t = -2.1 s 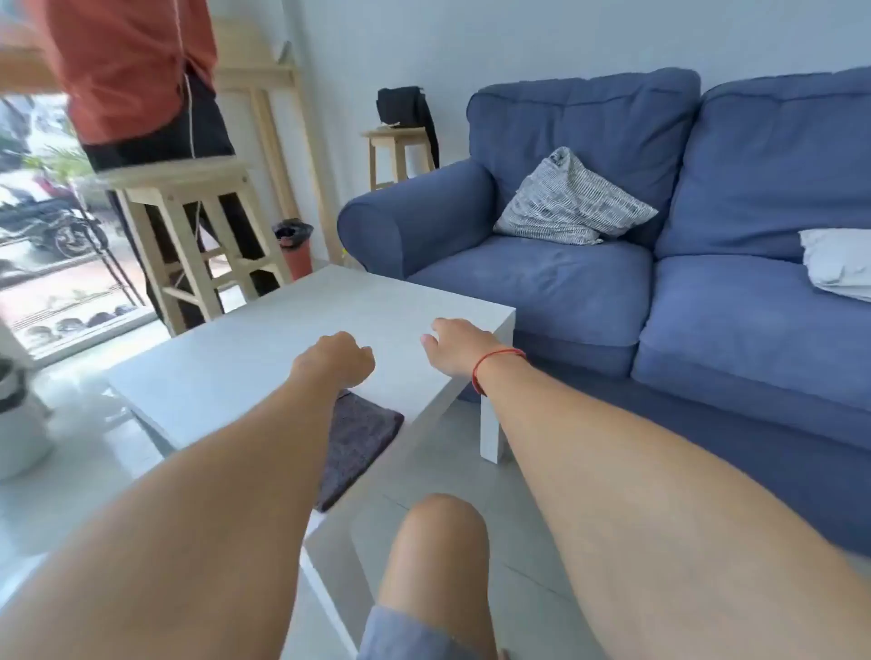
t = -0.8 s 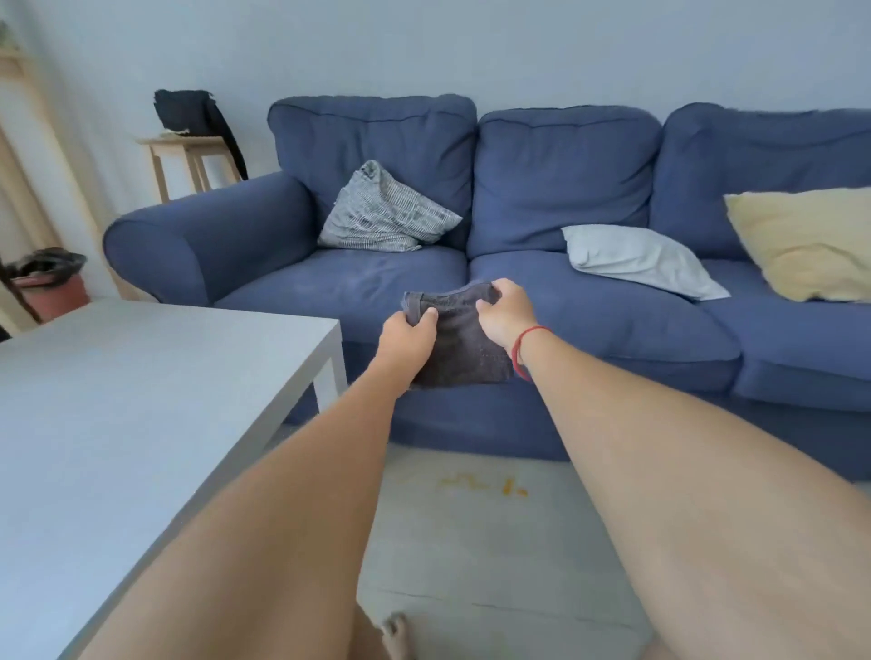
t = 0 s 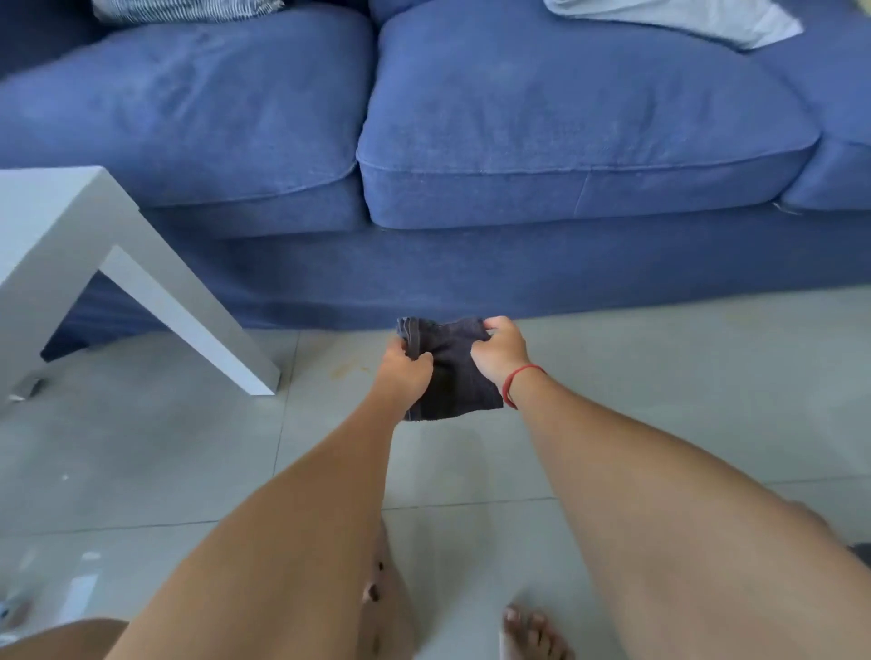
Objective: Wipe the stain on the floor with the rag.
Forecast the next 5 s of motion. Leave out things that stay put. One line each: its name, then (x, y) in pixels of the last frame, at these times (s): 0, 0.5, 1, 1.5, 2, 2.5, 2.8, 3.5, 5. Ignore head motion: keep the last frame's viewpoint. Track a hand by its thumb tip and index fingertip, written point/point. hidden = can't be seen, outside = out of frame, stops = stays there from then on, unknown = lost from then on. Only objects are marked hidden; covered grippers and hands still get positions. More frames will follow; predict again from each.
dark grey folded rag: (452, 369) (463, 403) (475, 411) (510, 403) (476, 392) (510, 387) (474, 376) (500, 378) (437, 414)
left hand: (427, 353)/(418, 346) (451, 395)/(440, 392) (421, 395)/(380, 384) (428, 396)/(386, 386) (428, 398)/(387, 386) (427, 398)/(386, 387) (428, 397)/(387, 386) (426, 397)/(388, 386) (370, 407)/(336, 394)
right hand: (478, 346)/(476, 330) (491, 386)/(490, 369) (441, 407)/(465, 376) (489, 399)/(502, 378) (450, 396)/(459, 374) (485, 380)/(498, 362) (449, 375)/(459, 356) (477, 373)/(489, 354) (414, 428)/(412, 403)

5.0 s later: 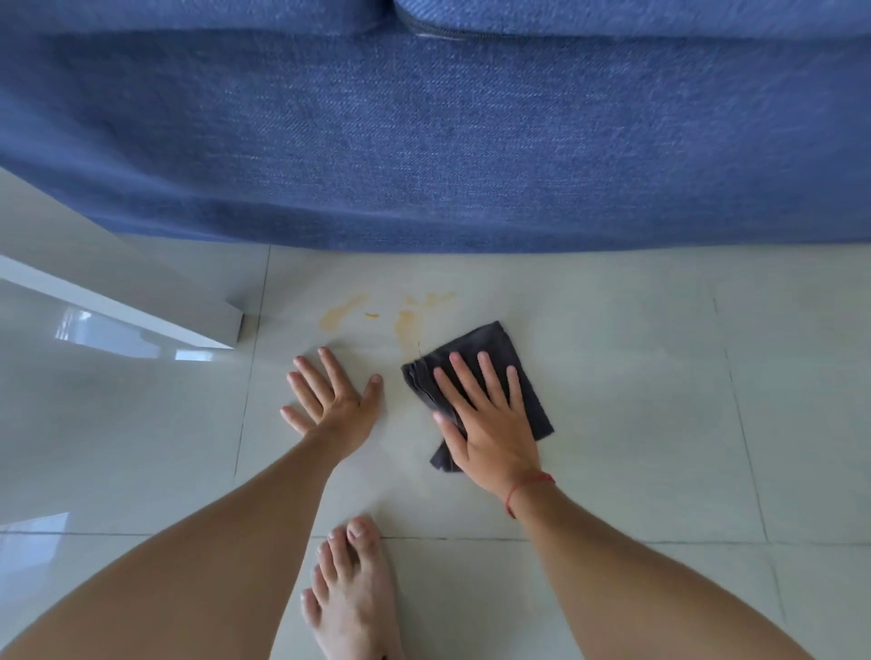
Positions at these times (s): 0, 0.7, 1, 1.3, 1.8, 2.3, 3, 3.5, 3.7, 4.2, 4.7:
dark grey folded rag: (479, 395) (472, 336) (448, 358) (519, 372) (416, 355) (509, 346) (475, 359) (361, 335) (361, 383) (390, 335) (414, 380)
left hand: (376, 376)/(325, 348) (369, 376)/(324, 349) (360, 377)/(321, 348) (302, 372)/(262, 352) (303, 373)/(266, 350) (305, 374)/(266, 351) (274, 383)/(225, 366) (273, 387)/(235, 367) (275, 387)/(236, 368) (273, 388)/(236, 367) (283, 376)/(246, 338)
right hand: (443, 416)/(441, 374) (429, 330)/(444, 295) (409, 374)/(410, 338) (485, 376)/(487, 340) (372, 358)/(385, 325) (474, 338)/(486, 304) (442, 374)/(439, 339) (316, 354)/(320, 317) (335, 415)/(321, 378) (346, 343)/(352, 303) (394, 410)/(377, 371)

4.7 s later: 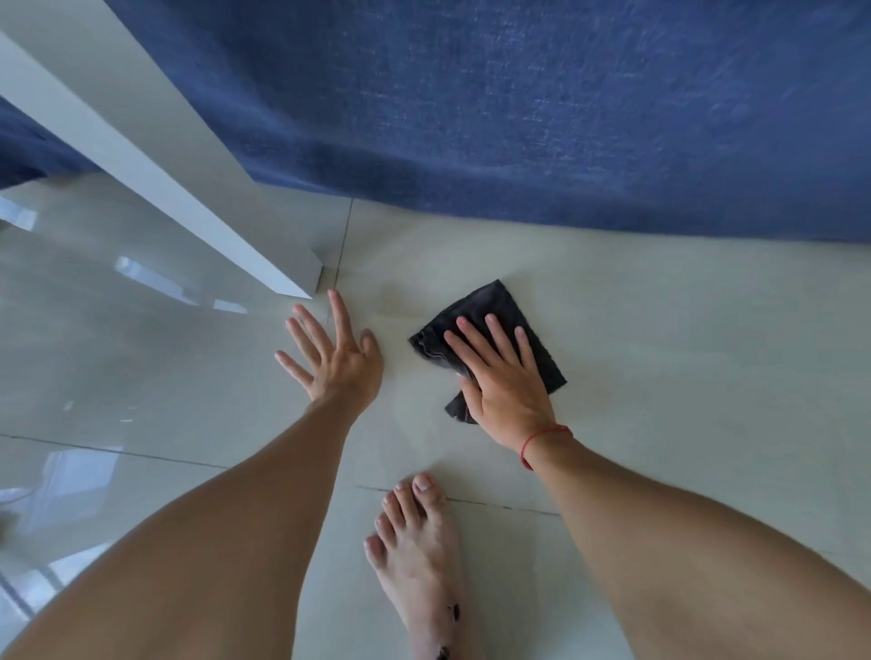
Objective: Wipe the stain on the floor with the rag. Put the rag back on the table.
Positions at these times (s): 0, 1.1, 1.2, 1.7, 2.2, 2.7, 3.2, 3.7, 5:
dark grey folded rag: (490, 350) (631, 357) (649, 342) (547, 314) (676, 347) (568, 308) (650, 343) (545, 323) (582, 380)
left hand: (361, 330)/(328, 289) (478, 328)/(455, 287) (479, 331)/(457, 291) (479, 329)/(455, 291) (508, 321)/(486, 283) (502, 322)/(485, 282) (483, 339)/(460, 298) (479, 341)/(463, 298) (565, 354)/(535, 347)
right hand: (468, 377)/(452, 337) (601, 372)/(594, 332) (615, 345)/(617, 307) (510, 332)/(504, 291) (644, 354)/(641, 314) (531, 320)/(526, 282) (615, 345)/(627, 302) (495, 308)/(518, 280) (625, 339)/(637, 347)

